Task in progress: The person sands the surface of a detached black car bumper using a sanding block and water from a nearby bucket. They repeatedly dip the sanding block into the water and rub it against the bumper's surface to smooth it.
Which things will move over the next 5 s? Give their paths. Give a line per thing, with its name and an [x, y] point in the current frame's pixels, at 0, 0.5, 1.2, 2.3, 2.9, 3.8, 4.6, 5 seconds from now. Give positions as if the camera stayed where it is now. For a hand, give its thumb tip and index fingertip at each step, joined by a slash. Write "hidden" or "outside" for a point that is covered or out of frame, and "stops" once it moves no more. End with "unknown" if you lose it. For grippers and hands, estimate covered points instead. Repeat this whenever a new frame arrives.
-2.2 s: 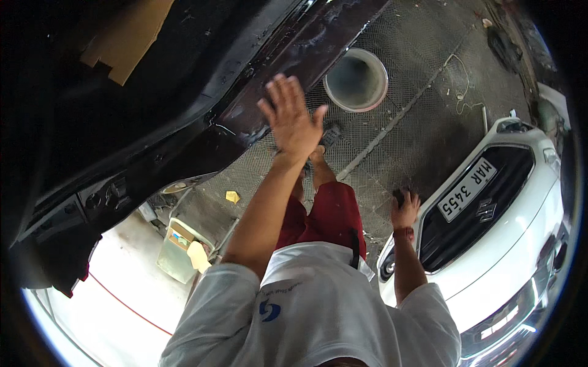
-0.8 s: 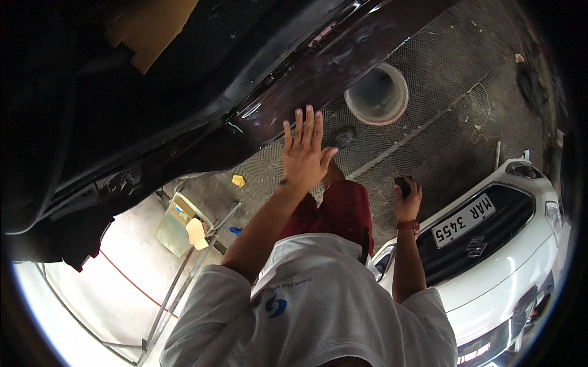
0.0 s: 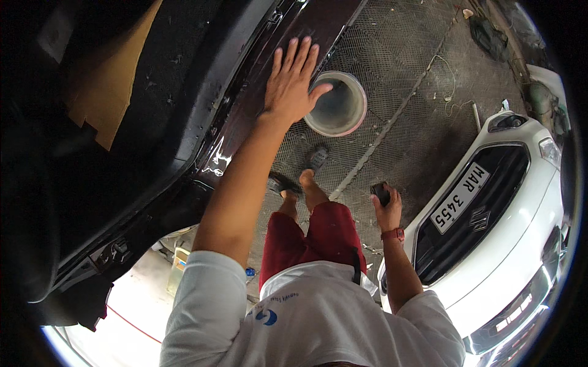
black sanding block: [380, 193] [296, 172] [278, 125] outside outside [220, 177] hidden hidden
yellow-backed dark sandpaper sheet: hidden [286, 195] [271, 204] [246, 249] [258, 249] [247, 260] [256, 265] [257, 258]
left hand: [331, 86]/[315, 45] [272, 173]/[274, 154] [270, 206]/[269, 195] [245, 239]/[243, 238] [254, 240]/[253, 242] [244, 254]/[245, 251] [252, 257]/[254, 255] [253, 253]/[255, 252]
right hand: [373, 197]/[385, 186] [297, 169]/[303, 146] [276, 142]/[275, 119] [348, 1]/outside [348, 5]/outside [230, 188]/[218, 165] [250, 141]/[238, 120] [351, 28]/[349, 8]

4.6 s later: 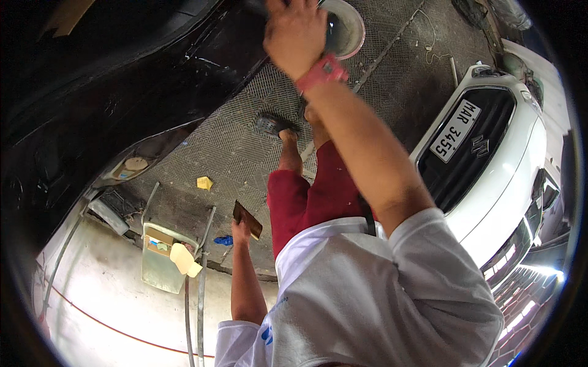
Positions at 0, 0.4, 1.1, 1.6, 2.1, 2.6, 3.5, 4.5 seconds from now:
black sanding block: hidden hidden [306, 110] [362, 74] [343, 44] [304, 36] outside outside
yellow-backed dark sandpaper sheet: [247, 220] [248, 211] [283, 137] [351, 59] [337, 37] [301, 35] outside outside
left hand: [241, 210]/[242, 209] [243, 204]/[243, 205] [276, 123]/[273, 118] [330, 68]/[345, 74] [321, 24]/[332, 48] [293, 35]/[290, 44] outside outside
right hand: [277, 17]/outside outside [310, 110]/[318, 82] [359, 88]/[365, 64] [341, 52]/[342, 40] [309, 42]/[313, 39] outside outside

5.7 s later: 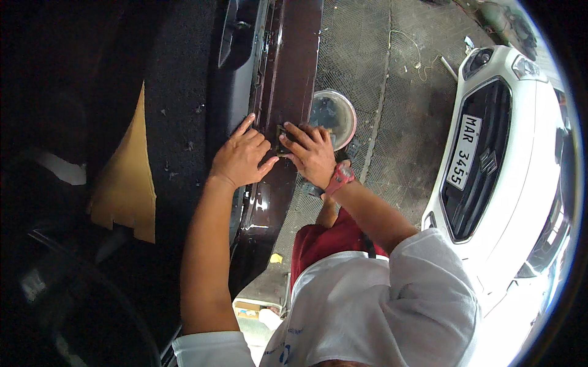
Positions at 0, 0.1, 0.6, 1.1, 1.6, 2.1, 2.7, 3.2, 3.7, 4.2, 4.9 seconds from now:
black sanding block: [288, 139] [296, 92] [293, 51] [295, 29] [305, 45] [298, 83] [298, 129] [307, 97] [315, 62] [308, 48] [293, 138]
yellow-backed dark sandpaper sheet: [280, 139] [290, 88] [287, 48] [288, 27] [298, 42] [293, 81] [290, 129] [299, 95] [300, 70] [301, 44] [286, 138]
left hand: [276, 158]/[261, 151] [275, 158]/[261, 151] [277, 158]/[262, 152] [277, 158]/[263, 151] [277, 157]/[263, 150] [275, 157]/[261, 151] [335, 326]/[344, 312] [334, 331]/[333, 317] [320, 350]/[331, 326] [260, 146]/[249, 117] [251, 136]/[246, 105]
right hand: [286, 146]/[282, 128] [291, 101]/[290, 84] [290, 72]/[287, 55] [289, 51]/[289, 33] [298, 66]/[299, 49] [294, 95]/[295, 78] [298, 130]/[293, 113] [307, 109]/[306, 93] [302, 73]/[302, 57] [303, 66]/[306, 50] [292, 141]/[291, 124]

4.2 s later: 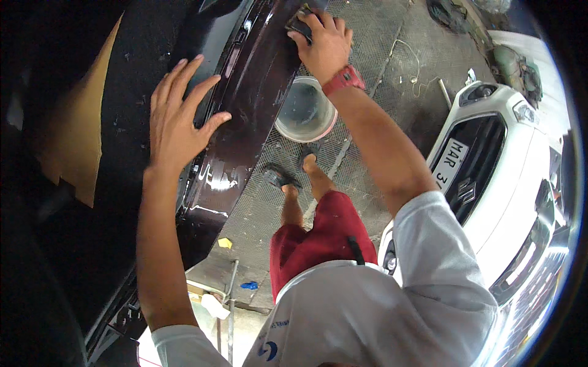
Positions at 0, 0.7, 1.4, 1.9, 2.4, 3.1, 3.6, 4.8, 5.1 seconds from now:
black sanding block: [303, 24] [262, 117] [327, 4] [323, 3] [301, 8] [258, 79] [252, 92] outside [265, 95]
yellow-backed dark sandpaper sheet: [297, 18] [254, 116] outside outside [294, 4] [251, 75] [245, 88] outside [258, 92]
left hand: [222, 116]/[215, 80] [216, 105]/[217, 67] [220, 102]/[223, 65] [220, 102]/[223, 66] [219, 102]/[223, 67] [216, 104]/[218, 69] [214, 107]/[215, 71] [220, 103]/[224, 69] [213, 109]/[213, 74]
right hand: [293, 42]/[301, 25] [259, 120]/[263, 100] [314, 17]/[326, 3] [306, 23]/[316, 8] [289, 28]/[296, 9] [254, 92]/[254, 72] [252, 98]/[248, 74] outside [261, 112]/[255, 88]

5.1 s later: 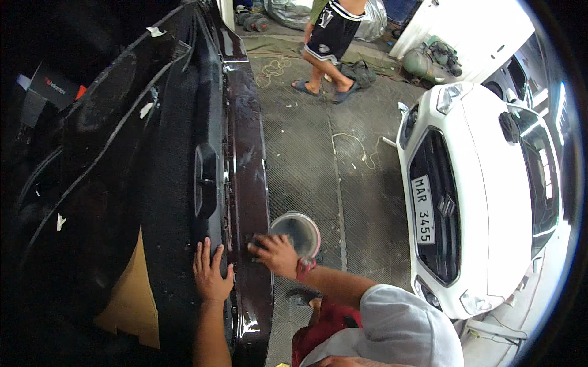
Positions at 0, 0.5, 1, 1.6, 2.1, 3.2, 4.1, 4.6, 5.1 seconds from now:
black sanding block: [258, 246] [258, 251] [261, 214] [263, 162] [248, 163] [332, 308] [379, 311] [403, 276] [400, 263]
yellow-backed dark sandpaper sheet: [253, 245] [253, 250] [256, 211] [258, 161] [243, 161] [323, 320] [360, 336] [386, 299] [383, 287]
left hand: [228, 267]/[219, 245] [228, 265]/[220, 243] [228, 265]/[220, 244] [229, 262]/[223, 240] [228, 264]/[222, 244] [317, 321]/[316, 309] [379, 338]/[361, 333] [401, 299]/[383, 292] [395, 289]/[375, 282]
right hand: [261, 258]/[250, 244] [260, 260]/[252, 247] [261, 223]/[256, 207] [262, 176]/[261, 161] [246, 170]/[243, 157] [337, 319]/[324, 296] [372, 328]/[361, 314] [401, 291]/[380, 276] [399, 278]/[376, 265]

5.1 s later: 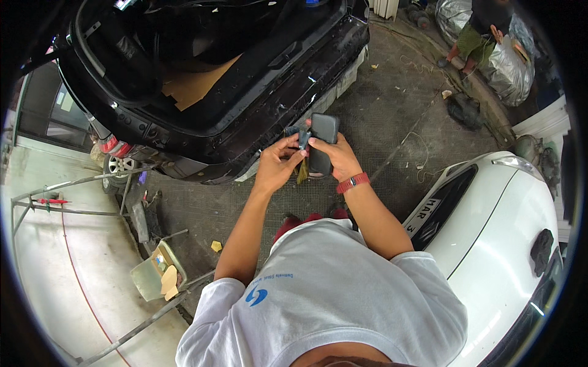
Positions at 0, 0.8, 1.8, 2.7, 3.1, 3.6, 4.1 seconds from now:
black sanding block: [322, 139] [328, 126] stops
yellow-backed dark sandpaper sheet: [299, 139] [304, 127] [301, 129] [301, 117] [306, 113] [309, 113] [294, 110]
left hand: [304, 154]/[299, 136] [307, 141]/[301, 123] [282, 118]/[282, 112] [307, 128]/[295, 110] [312, 132]/[300, 108] [313, 140]/[304, 108] [312, 137]/[307, 110]
right hand: [309, 139]/[307, 122] [315, 125]/[313, 111] [314, 145]/[320, 119] [309, 141]/[317, 118] [313, 143]/[315, 126] [316, 142]/[318, 123] [318, 139]/[319, 119]

